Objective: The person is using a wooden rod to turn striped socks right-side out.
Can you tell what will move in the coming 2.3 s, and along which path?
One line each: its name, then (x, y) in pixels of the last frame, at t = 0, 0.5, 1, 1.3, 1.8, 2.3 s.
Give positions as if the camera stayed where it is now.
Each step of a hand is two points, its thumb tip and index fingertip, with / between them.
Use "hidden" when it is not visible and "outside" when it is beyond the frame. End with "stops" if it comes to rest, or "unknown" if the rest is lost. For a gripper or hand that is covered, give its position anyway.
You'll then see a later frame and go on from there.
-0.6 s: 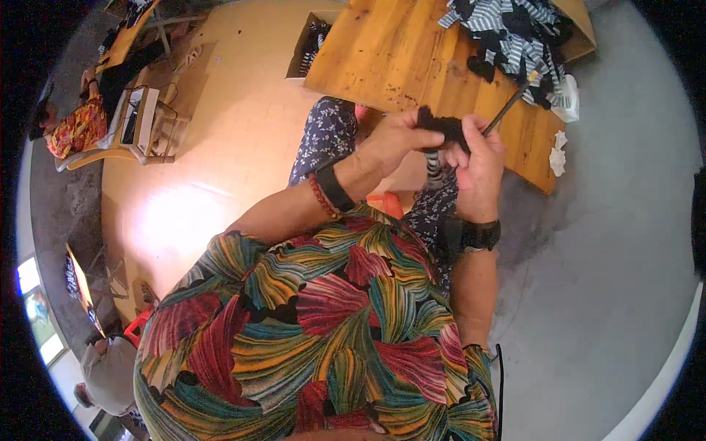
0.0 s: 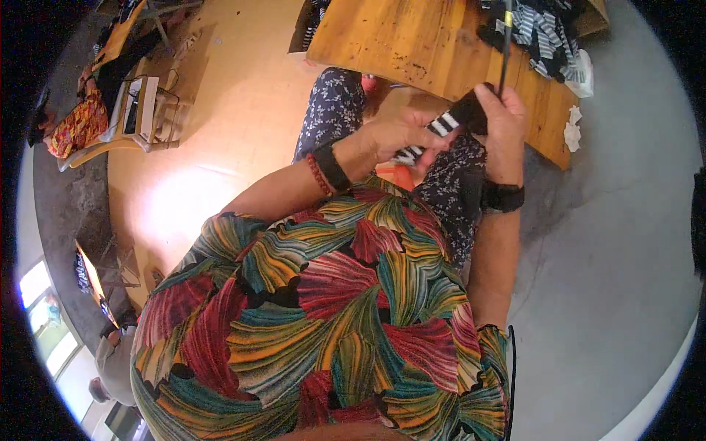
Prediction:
black and white striped sock: (447, 123) (488, 112) (409, 129) (292, 31) hidden hidden
thin wooden rod: (505, 53) (516, 50) (442, 70) (471, 70) (493, 15) outside
left hand: (447, 148)/(449, 147) (391, 134)/(404, 118) (404, 122)/(408, 129) (293, 22)/(300, 23) (294, 40)/(289, 38) (349, 21)/(349, 14)
right hand: (478, 89)/(476, 92) (495, 91)/(490, 96) (441, 106)/(442, 114) (465, 99)/(465, 106) (484, 31)/(500, 24) (474, 26)/(481, 30)

